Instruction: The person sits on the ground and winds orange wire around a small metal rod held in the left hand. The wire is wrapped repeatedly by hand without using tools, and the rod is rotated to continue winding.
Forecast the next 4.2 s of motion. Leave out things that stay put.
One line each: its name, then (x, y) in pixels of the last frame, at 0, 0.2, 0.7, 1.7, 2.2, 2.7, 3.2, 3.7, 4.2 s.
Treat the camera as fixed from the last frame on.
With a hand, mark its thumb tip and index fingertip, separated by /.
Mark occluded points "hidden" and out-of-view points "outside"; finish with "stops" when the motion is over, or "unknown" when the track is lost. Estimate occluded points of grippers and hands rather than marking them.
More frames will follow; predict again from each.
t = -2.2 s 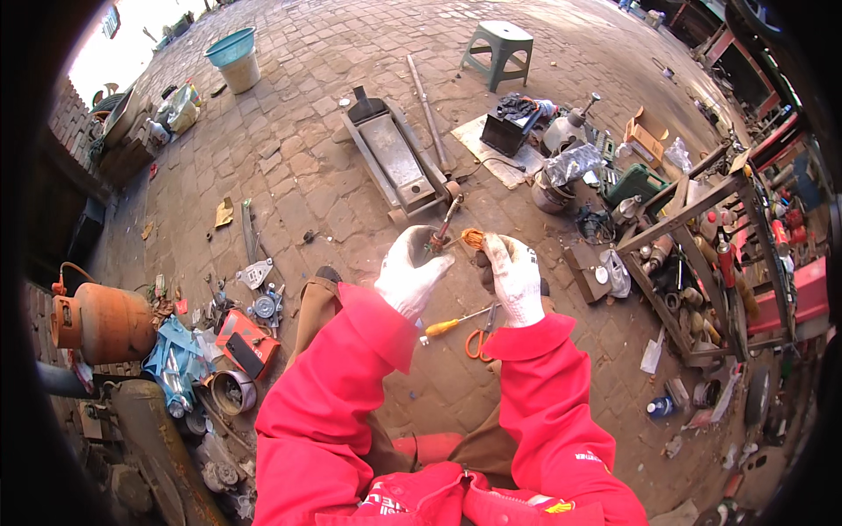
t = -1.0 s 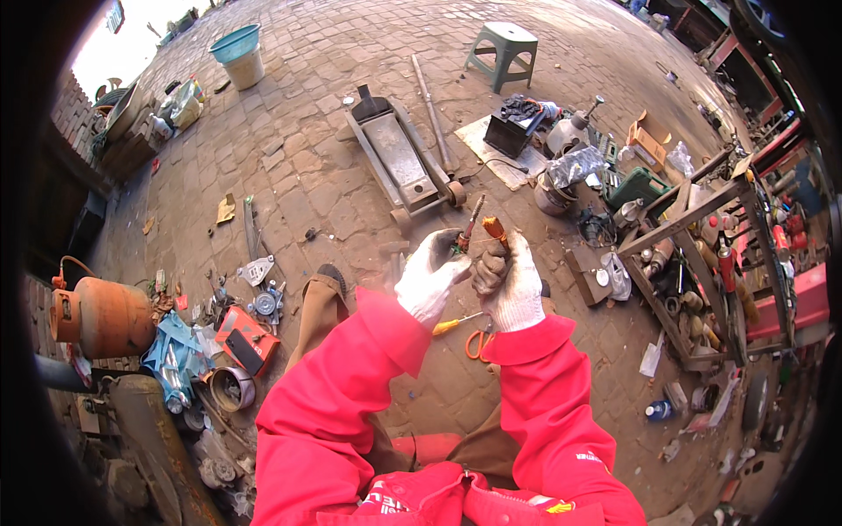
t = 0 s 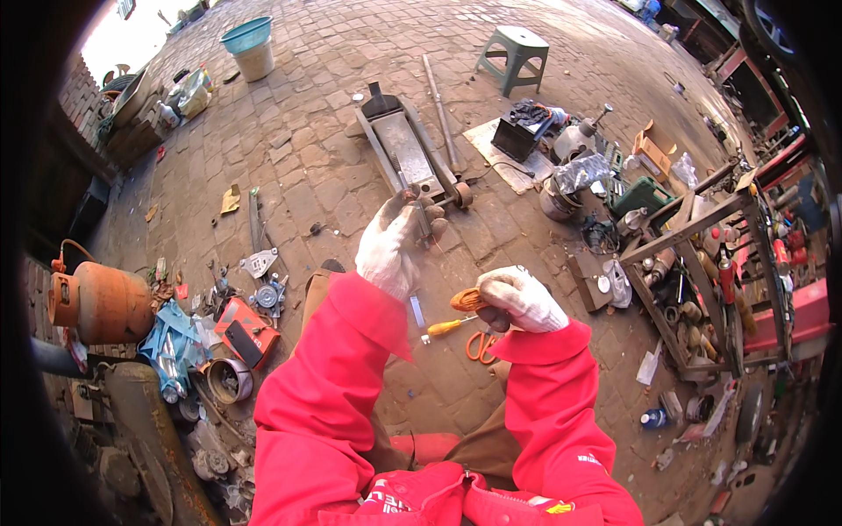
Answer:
small metal rod: (413, 197) (415, 197) (450, 228) (466, 235) (422, 215) (460, 234) (483, 243) (405, 200) (458, 235)
bundle of orange wire: (468, 300) (457, 285) (494, 246) (508, 229) (454, 315) (505, 233) (527, 255) (461, 338) (516, 229)
left hand: (410, 209)/(413, 197) (410, 211)/(417, 196) (445, 233)/(458, 221) (472, 258)/(462, 228) (421, 218)/(425, 211) (457, 240)/(461, 225) (469, 261)/(476, 235) (404, 204)/(407, 196) (447, 247)/(459, 222)
right hand: (482, 283)/(478, 303) (470, 280)/(471, 291) (512, 237)/(496, 270) (524, 235)/(514, 242) (469, 303)/(466, 313) (527, 232)/(509, 254) (544, 241)/(532, 282) (482, 339)/(473, 333) (535, 226)/(520, 253)

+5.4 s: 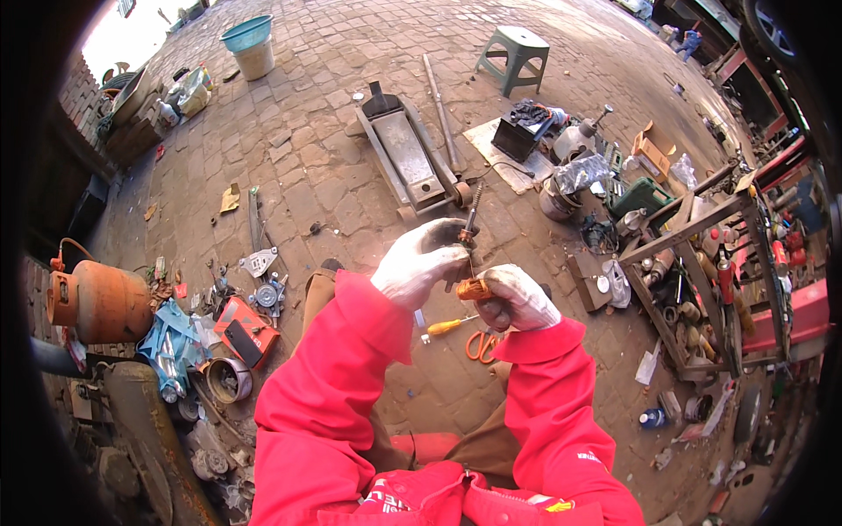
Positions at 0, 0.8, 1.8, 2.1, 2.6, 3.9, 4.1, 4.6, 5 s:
small metal rod: (467, 235) (447, 242) (472, 243) (455, 240) (433, 218) (473, 247) (459, 251) (449, 252) (450, 265)
bundle of orange wire: (474, 289) (504, 239) (490, 272) (526, 279) (477, 260) (485, 288) (464, 294) (482, 244) (475, 254)
left hand: (462, 254)/(467, 232) (457, 241)/(453, 230) (475, 267)/(477, 238) (461, 258)/(460, 231) (429, 225)/(437, 207) (471, 264)/(477, 241) (456, 270)/(462, 244) (462, 252)/(455, 238) (458, 237)/(472, 235)
right hand: (487, 272)/(481, 299) (521, 240)/(499, 262) (511, 252)/(500, 289) (533, 263)/(516, 297) (489, 259)/(492, 269) (497, 273)/(486, 301) (473, 291)/(474, 295) (484, 252)/(485, 259) (493, 251)/(481, 261)

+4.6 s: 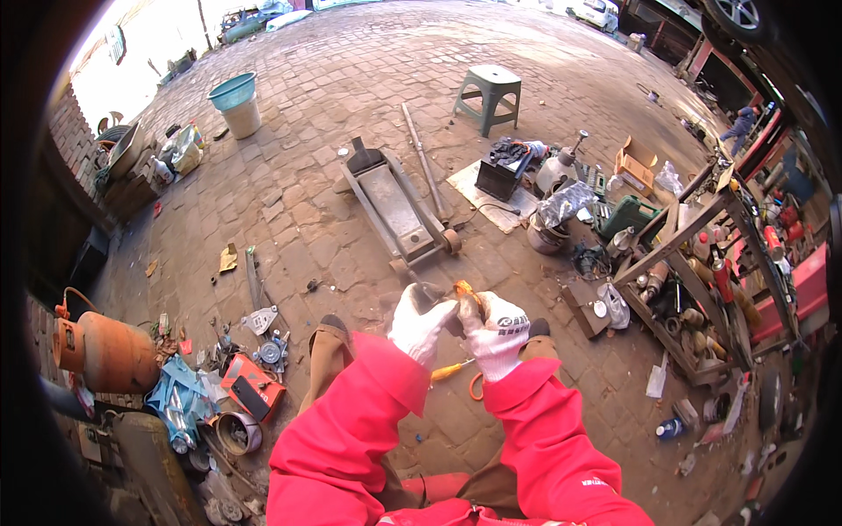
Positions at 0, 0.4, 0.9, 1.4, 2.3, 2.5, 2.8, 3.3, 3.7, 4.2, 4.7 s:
small metal rod: (435, 302) (436, 316) (432, 325) (426, 312) (454, 303) (440, 291) (429, 287) (457, 297) (435, 294) (414, 285) (447, 297)
bundle of orange wire: (466, 292) (460, 302) (470, 312) (462, 302) (511, 279) (482, 318) (456, 321) (484, 288) (522, 298) (463, 304) (496, 291)
left hand: (448, 302)/(440, 289) (440, 290)/(454, 286) (452, 304)/(453, 301) (444, 293)/(458, 294) (464, 307)/(466, 293) (455, 299)/(455, 290) (444, 303)/(441, 287) (470, 312)/(461, 301) (450, 292)/(448, 287) (424, 282)/(425, 270) (465, 310)/(462, 293)
right hand: (467, 300)/(470, 305) (476, 298)/(467, 308) (482, 299)/(467, 316) (479, 297)/(463, 310) (530, 275)/(504, 298) (497, 301)/(482, 324) (466, 316)/(469, 326) (497, 281)/(488, 314) (531, 285)/(515, 321) (472, 300)/(474, 312) (514, 276)/(507, 314)

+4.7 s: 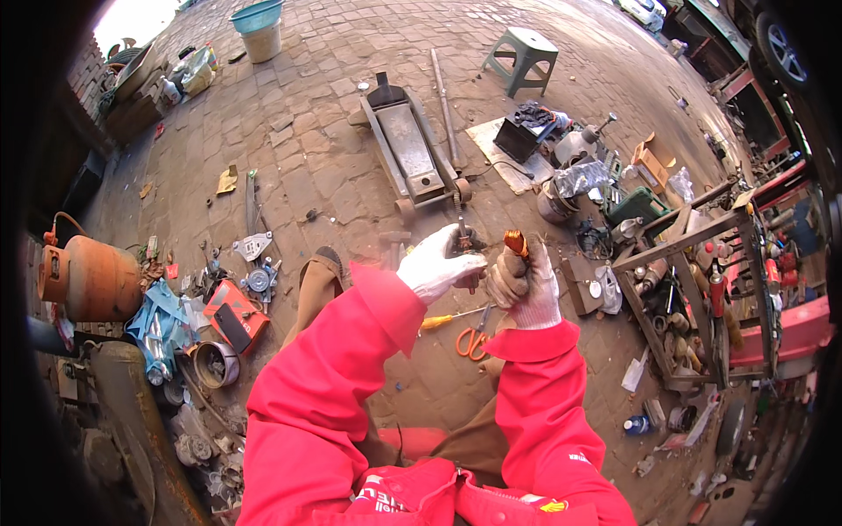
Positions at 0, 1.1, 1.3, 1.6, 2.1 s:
small metal rod: (464, 241) (408, 208) (398, 202) (445, 239) (442, 237)
bundle of orange wire: (516, 243) (519, 288) (455, 309) (479, 238) (465, 310)
left hand: (482, 257)/(479, 240) (417, 195)/(422, 202) (402, 184)/(418, 197) (441, 216)/(461, 224) (461, 220)/(463, 227)
right hand: (537, 233)/(523, 269) (530, 279)/(512, 289) (470, 302)/(469, 305) (496, 235)/(483, 254) (475, 297)/(468, 306)

